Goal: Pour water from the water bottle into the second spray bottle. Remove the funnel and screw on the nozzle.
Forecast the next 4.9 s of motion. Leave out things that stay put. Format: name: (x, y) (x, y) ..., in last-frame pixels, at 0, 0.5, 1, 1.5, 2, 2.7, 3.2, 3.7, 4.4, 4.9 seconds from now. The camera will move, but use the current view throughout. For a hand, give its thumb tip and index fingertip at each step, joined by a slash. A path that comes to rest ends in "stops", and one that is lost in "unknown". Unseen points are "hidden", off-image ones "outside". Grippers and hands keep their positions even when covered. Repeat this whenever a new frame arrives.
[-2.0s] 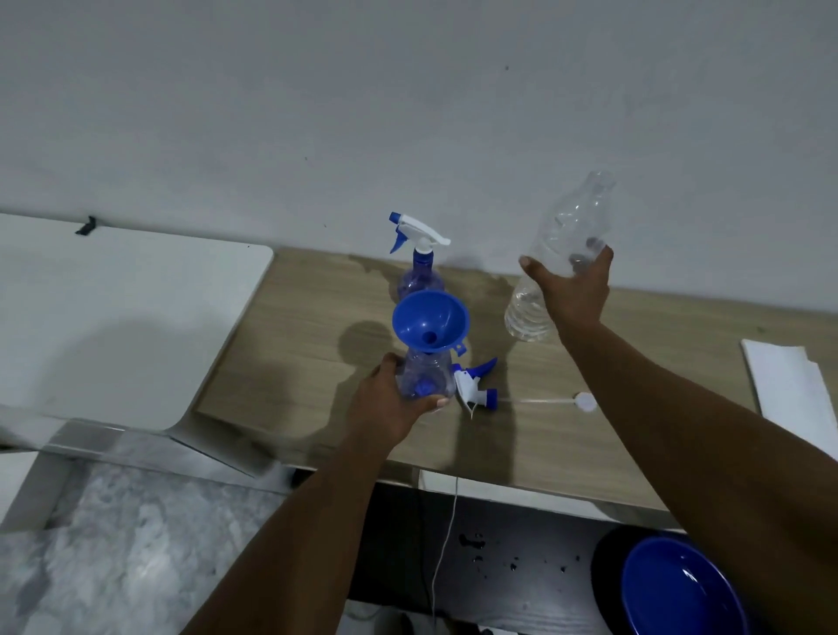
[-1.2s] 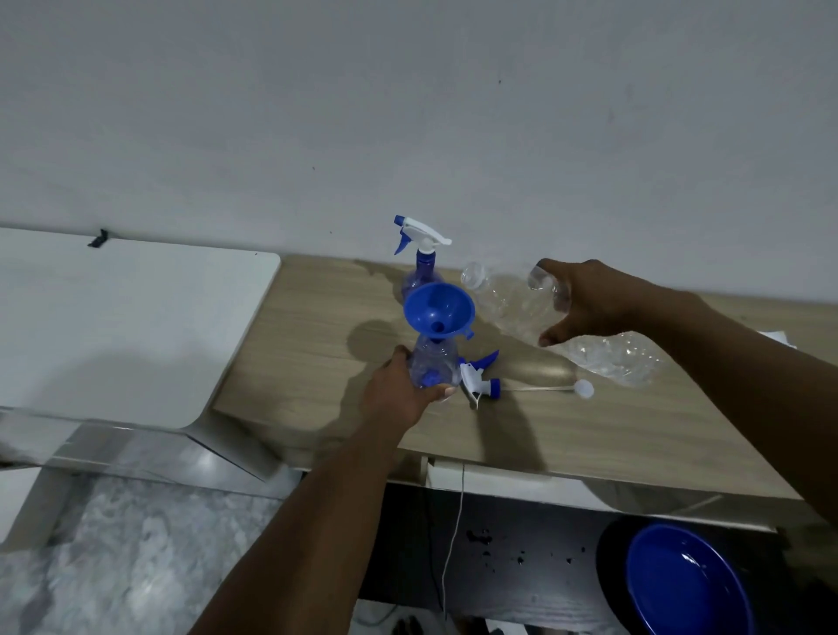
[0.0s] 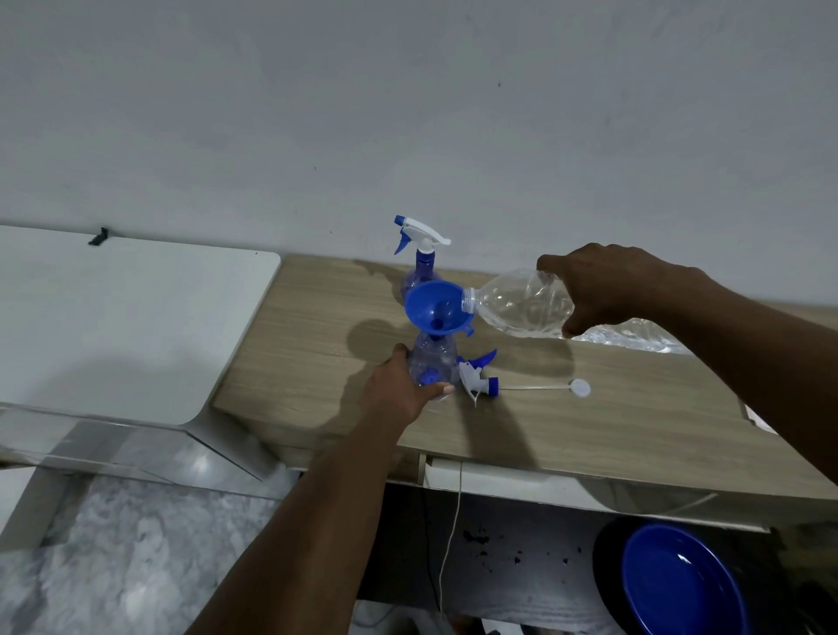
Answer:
clear plastic water bottle: (574, 313) (573, 310) (573, 309) (568, 317) (551, 247) (542, 247) stops
blue funnel: (439, 308) (439, 308) (439, 308) (439, 308) (439, 308) (439, 308) (417, 269) (426, 353) (423, 360) (423, 360)
tall translucent blue spray bottle: (433, 360) (433, 361) (434, 360) (433, 360) (434, 360) (430, 363) (390, 365) (385, 370) (391, 373) (394, 374)
white and blue spray nozzle: (473, 377) (473, 377) (473, 377) (473, 377) (473, 377) (473, 377) (473, 377) (473, 377) (470, 354) (448, 198)
left hand: (455, 387)/(417, 364) (455, 388)/(417, 365) (455, 387)/(418, 364) (454, 387)/(417, 364) (453, 388)/(418, 365) (448, 387)/(413, 365) (413, 398)/(374, 377) (404, 400)/(372, 375) (407, 406)/(375, 383) (414, 406)/(377, 384)
right hand: (558, 330)/(541, 272) (559, 323)/(541, 267) (561, 325)/(542, 268) (538, 337)/(539, 276) (517, 252)/(566, 227) (499, 265)/(532, 234) (411, 270)/(415, 236) (416, 374)/(442, 351) (469, 361)/(481, 347) (482, 195)/(476, 204)

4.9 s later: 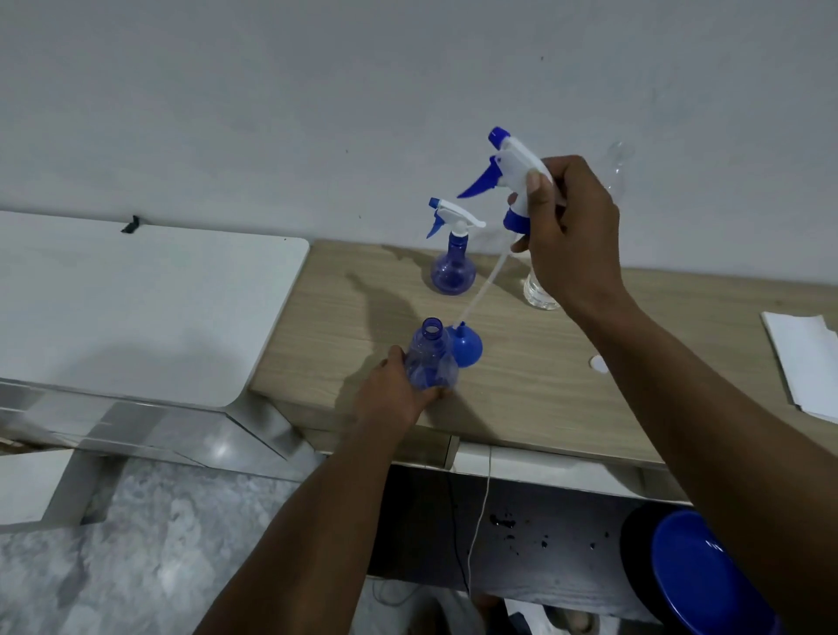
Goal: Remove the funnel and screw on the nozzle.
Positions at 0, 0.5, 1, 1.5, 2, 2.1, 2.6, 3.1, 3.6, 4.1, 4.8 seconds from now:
tall translucent blue spray bottle: (431, 357) (431, 359) (426, 363) (425, 368) (426, 370) (429, 368) (496, 382) (546, 450) (539, 440) (440, 370) (386, 246)
white and blue spray nozzle: (519, 170) (432, 257) (408, 304) (415, 297) (415, 299) (417, 299) (468, 284) (466, 365) (460, 356) (408, 270) (367, 187)
left hand: (453, 389)/(414, 368) (451, 388)/(409, 364) (451, 389)/(410, 361) (453, 389)/(412, 358) (452, 388)/(411, 362) (450, 388)/(413, 365) (501, 416)/(474, 394) (335, 387)/(330, 374) (337, 391)/(333, 372) (340, 348)/(335, 332) (347, 300)/(336, 285)
right hand: (541, 170)/(531, 180) (444, 267)/(443, 261) (421, 329)/(418, 299) (413, 335)/(428, 300) (416, 334)/(424, 298) (418, 334)/(422, 299) (453, 302)/(450, 299) (467, 387)/(468, 396) (455, 377)/(454, 375) (397, 281)/(407, 282) (382, 193)/(386, 189)

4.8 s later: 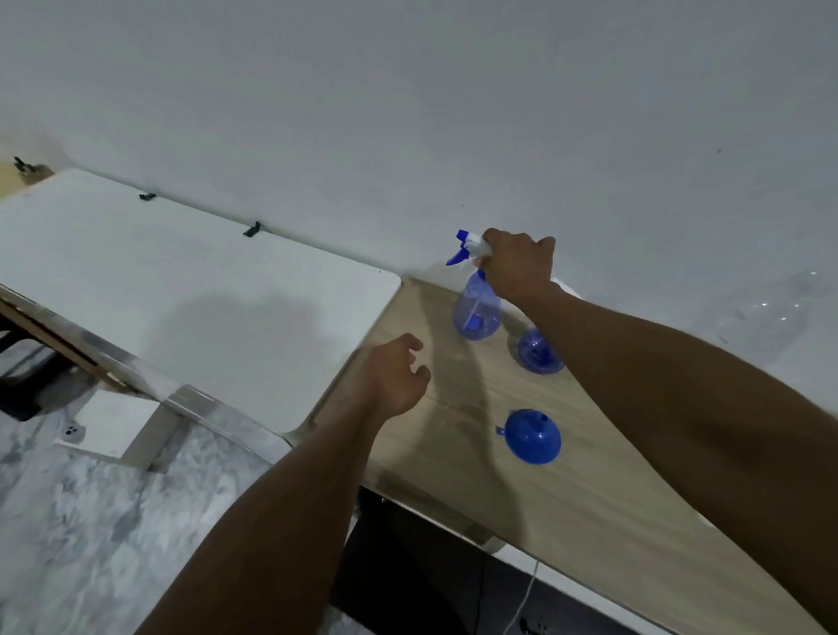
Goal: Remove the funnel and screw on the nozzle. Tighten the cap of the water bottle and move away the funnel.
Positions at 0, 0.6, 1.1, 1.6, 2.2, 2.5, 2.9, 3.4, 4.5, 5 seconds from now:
clear plastic water bottle: (753, 330) (753, 330) (734, 350) (754, 390) (750, 392) (742, 391) (738, 391) (750, 399) (774, 352) (772, 352)
blue funnel: (532, 436) (532, 436) (532, 436) (532, 436) (532, 436) (532, 436) (532, 436) (532, 436) (619, 382) (609, 377)
white bottle cap: (709, 518) (709, 518) (778, 442) outside hidden hidden hidden outside outside outside
left hand: (426, 364)/(419, 343) (568, 391)/(570, 376) (766, 382)/(706, 312) (785, 427)/(726, 355) (777, 433)/(723, 367) (771, 432)/(718, 368) (773, 431)/(718, 368) (591, 441)/(576, 374) (624, 361)/(620, 354) (722, 501)/(721, 486)
right hand: (489, 256)/(493, 251) (672, 419)/(671, 410) (718, 519)/(710, 498) outside (814, 329)/outside (829, 321)/outside (812, 316)/outside (802, 330)/(811, 337) outside outside

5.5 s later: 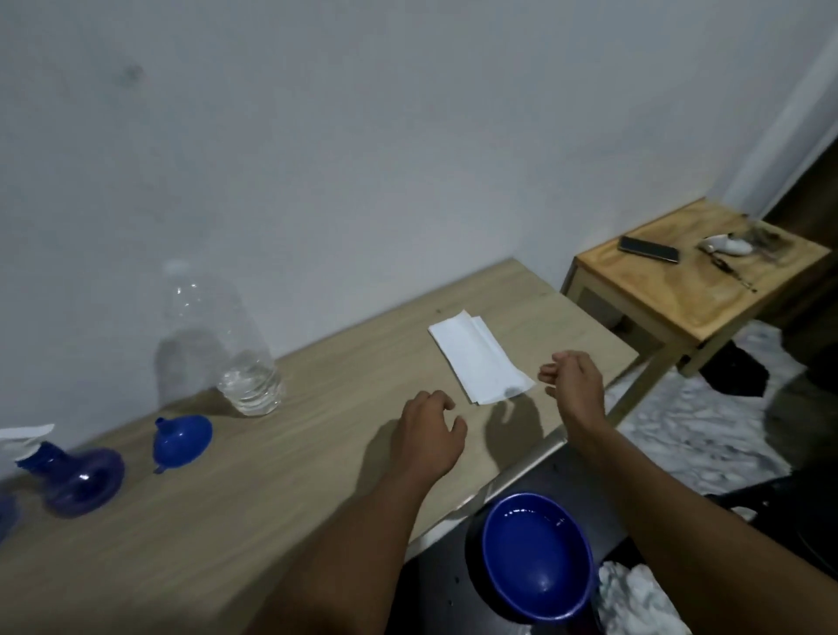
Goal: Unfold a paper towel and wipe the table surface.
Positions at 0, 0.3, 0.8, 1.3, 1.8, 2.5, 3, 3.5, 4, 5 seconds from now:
white paper towel: hidden hidden (479, 338) (471, 341) (475, 344) (444, 351) (423, 360) (438, 358) (428, 366) (217, 491)
stack of white paper towels: (479, 357) (479, 357) (479, 360) (474, 359) (476, 364) (471, 363) (466, 360) (502, 356) (499, 363) (477, 369)
left hand: (461, 413)/(452, 404) (503, 362)/(488, 356) (494, 360)/(484, 362) (499, 371)/(475, 360) (474, 359)/(475, 363) (412, 370)/(420, 353) (421, 385)/(408, 371) (438, 397)/(414, 373) (414, 407)/(393, 384) (140, 519)/(151, 501)
right hand: (563, 358)/(548, 358) (550, 337)/(536, 338) (525, 339)/(512, 345) (524, 332)/(510, 345) (515, 334)/(506, 351) (492, 348)/(494, 362) (485, 373)/(489, 362) (482, 358)/(476, 348) (478, 355)/(478, 370) (398, 382)/(406, 366)

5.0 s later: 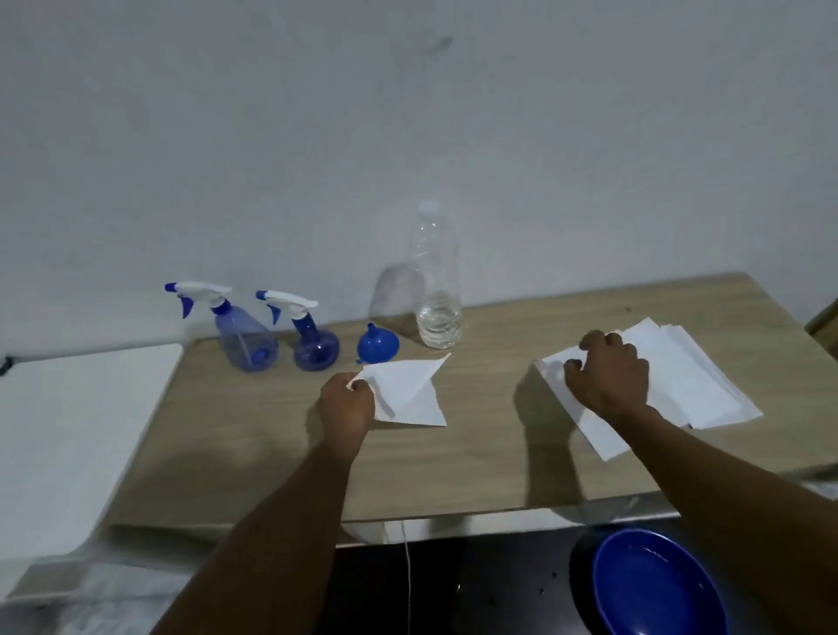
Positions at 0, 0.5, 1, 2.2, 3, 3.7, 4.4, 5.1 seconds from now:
white paper towel: (403, 390) (291, 440) (299, 461) (266, 439) (248, 461) (256, 445) (245, 405) (247, 404)
stack of white paper towels: (655, 384) (595, 381) stops
left hand: (356, 386)/(362, 378) (253, 404)/(264, 397) (243, 436)/(254, 426) (224, 430)/(213, 428) (206, 431)/(226, 441) (208, 448)/(213, 438) (175, 448)/(169, 424) (176, 455)/(176, 430)
right hand: (574, 362)/(585, 349) (320, 404)/(309, 407) (272, 410)/(272, 405) (304, 437)/(305, 427) (290, 428)/(276, 436) (296, 420)/(283, 418) (222, 431)/(232, 405) (206, 423)/(212, 393)

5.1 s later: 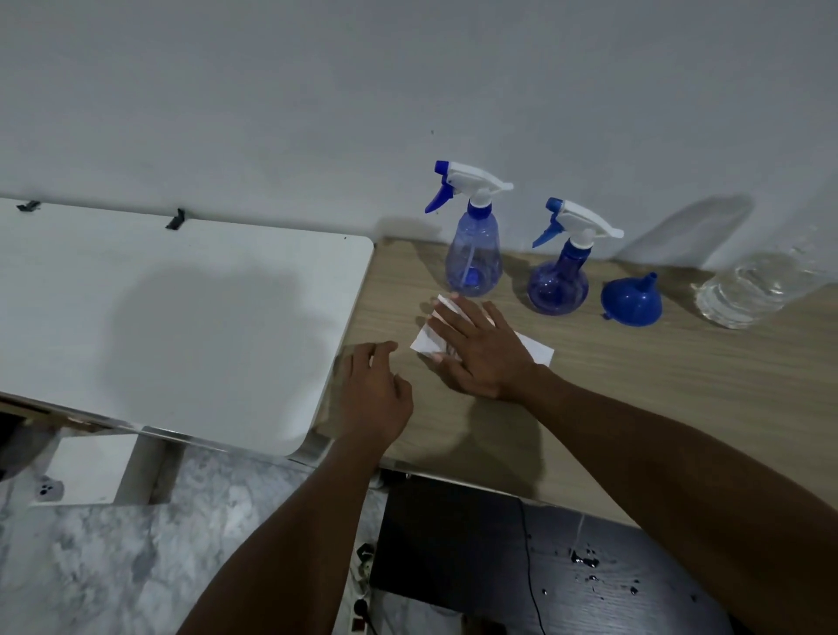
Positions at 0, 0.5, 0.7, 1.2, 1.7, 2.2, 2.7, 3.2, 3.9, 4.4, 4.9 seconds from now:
white paper towel: (479, 340) (605, 371) (674, 387) (688, 378) (606, 392) (410, 363) (462, 425) (728, 443) (579, 441) (430, 400) (421, 457)
left hand: (396, 380)/(394, 349) (449, 392)/(448, 357) (483, 410)/(483, 374) (530, 459)/(529, 420) (439, 439)/(440, 407) (334, 431)/(335, 403) (393, 456)/(396, 428) (550, 478)/(550, 443) (393, 505)/(394, 465) (311, 515)/(314, 480) (350, 509)/(350, 472)
right hand: (436, 352)/(431, 314) (568, 377)/(578, 333) (640, 390)/(650, 349) (669, 389)/(677, 346) (550, 380)/(604, 370) (370, 386)/(402, 343) (454, 479)/(439, 420) (707, 475)/(705, 420) (512, 427)/(582, 421) (387, 419)/(428, 388) (441, 490)/(418, 461)

